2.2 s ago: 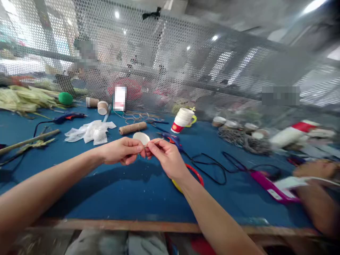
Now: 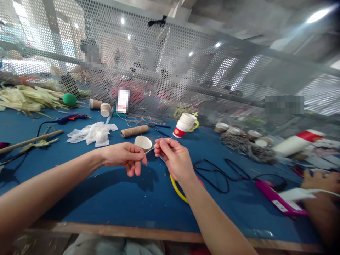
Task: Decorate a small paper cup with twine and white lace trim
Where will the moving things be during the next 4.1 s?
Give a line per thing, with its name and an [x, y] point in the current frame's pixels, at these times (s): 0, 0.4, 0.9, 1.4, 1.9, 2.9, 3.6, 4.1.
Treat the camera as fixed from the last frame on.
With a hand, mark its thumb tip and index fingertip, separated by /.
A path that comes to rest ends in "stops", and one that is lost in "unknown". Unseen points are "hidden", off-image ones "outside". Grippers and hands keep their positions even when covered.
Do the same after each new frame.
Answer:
thin white wire: [152, 149] [158, 147] [159, 145] [160, 146] [159, 145] [161, 141] [162, 143] [162, 144]
right hand: [159, 141]/[157, 142] [154, 145]/[152, 148] [149, 148]/[150, 150] [152, 146]/[152, 148] [147, 149]/[150, 149] stops

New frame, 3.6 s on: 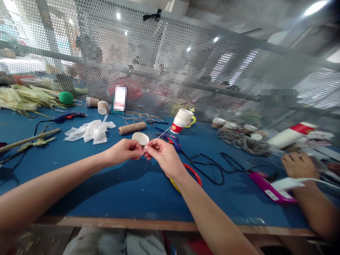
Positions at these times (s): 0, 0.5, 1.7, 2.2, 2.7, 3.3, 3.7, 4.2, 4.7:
thin white wire: [158, 138] [158, 139] [170, 135] [156, 147] [168, 146] [166, 153] [160, 159] [145, 183] [153, 136]
left hand: [146, 153]/[141, 155] [146, 152]/[141, 153] [140, 139]/[141, 144] [149, 157]/[145, 162] [137, 132]/[138, 136] [140, 128]/[134, 132] [154, 149]/[151, 162] [156, 154]/[160, 175] [129, 142]/[129, 134]
right hand: [144, 147]/[147, 147] [145, 145]/[147, 146] [172, 130]/[170, 133] [156, 147]/[154, 150] [166, 145]/[166, 149] [165, 154]/[164, 159] [157, 163]/[157, 164] [152, 192]/[150, 191] [150, 142]/[152, 146]

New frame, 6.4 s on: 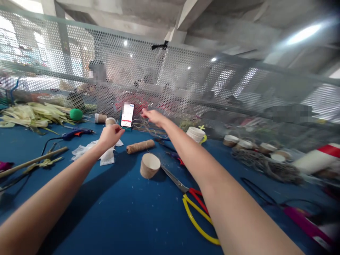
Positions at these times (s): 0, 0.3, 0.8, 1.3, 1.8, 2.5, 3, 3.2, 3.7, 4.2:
twine-wrapped paper cup: [150, 166] [150, 166] [150, 166] [150, 166] [150, 166] [150, 166] [150, 166] [150, 166] [150, 166] [148, 152]
thin white wire: hidden hidden hidden hidden [112, 136] [98, 136] [116, 135] [124, 135] [143, 134] [140, 131]
loose length of twine: [146, 126] [139, 118] [131, 137] [125, 151] [125, 152] [114, 160] [111, 158] [119, 169] [117, 184] [117, 181]
left hand: [124, 130]/[122, 134] [129, 123]/[124, 119] [127, 124]/[122, 128] [131, 128]/[126, 133] [121, 121]/[117, 126] [109, 120]/[104, 125] [109, 129]/[101, 133] [124, 123]/[119, 124] [141, 148]/[135, 151] [136, 143]/[131, 146]
right hand: [142, 108]/[141, 119] [161, 60]/[146, 82] [165, 95]/[160, 106] [140, 138]/[138, 128] [143, 132]/[141, 138] [124, 171]/[119, 170] [110, 172]/[106, 172] [137, 151]/[137, 149] [152, 159]/[151, 149] [150, 152]/[149, 149]

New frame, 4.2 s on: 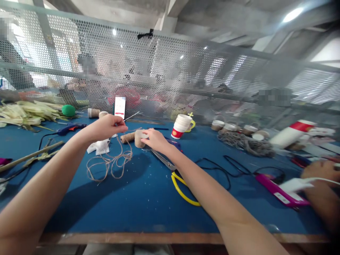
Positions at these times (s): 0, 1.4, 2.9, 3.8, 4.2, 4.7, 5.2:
thin white wire: [129, 118] [149, 141] [142, 143] stops
loose length of twine: [112, 162] [131, 172] stops
blue hot glue gun: [176, 145] [177, 129] [175, 144] stops
left hand: [127, 128]/[123, 132] [146, 146]/[150, 152] [145, 145]/[149, 144] stops
right hand: [142, 138]/[142, 135] [176, 139]/[176, 136] [165, 149]/[165, 149] stops

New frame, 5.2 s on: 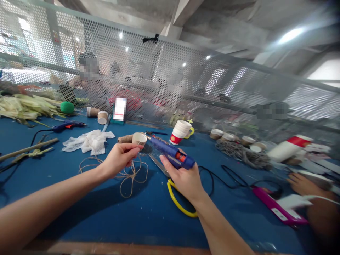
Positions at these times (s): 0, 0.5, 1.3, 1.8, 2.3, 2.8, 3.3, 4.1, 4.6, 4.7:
thin white wire: [139, 145] [139, 146] [140, 145] [140, 145] [139, 145] [140, 141] [146, 145] [156, 144] [155, 148] [155, 149]
blue hot glue gun: [173, 152] [174, 151] [178, 148] [178, 146] [181, 139] [172, 150] [175, 151] [184, 153] stops
left hand: [140, 149]/[144, 148] [143, 149]/[148, 152] [143, 149]/[147, 152] [143, 150]/[148, 151] [143, 148]/[147, 151] [142, 146]/[146, 149] [148, 152]/[150, 155] [147, 147]/[150, 149] [151, 152]/[150, 155] [149, 150]/[152, 151]
right hand: [162, 157]/[163, 156] [164, 155]/[165, 156] [167, 154]/[166, 160] [168, 152]/[164, 158] [174, 142]/[174, 144] [169, 151]/[171, 157] [155, 145]/[150, 146] [155, 148]/[151, 149] [157, 149]/[157, 153] [155, 150]/[156, 153]

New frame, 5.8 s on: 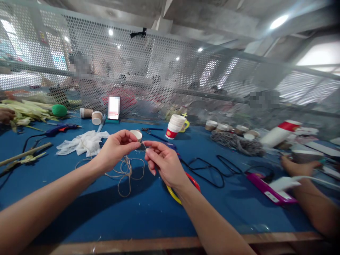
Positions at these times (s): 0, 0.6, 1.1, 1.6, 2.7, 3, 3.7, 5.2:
left hand: [141, 143]/[135, 142] [142, 143]/[135, 141] [140, 143]/[135, 141] [140, 146]/[137, 141] [138, 146]/[137, 140] [136, 145]/[136, 141] [135, 143]/[135, 143] [136, 146]/[136, 149]
right hand: [146, 150]/[143, 143] [146, 150]/[143, 142] [146, 150]/[142, 143] [146, 150]/[143, 140] [145, 152]/[141, 147] [144, 152]/[141, 148] [143, 155]/[140, 153] [146, 153]/[144, 151]

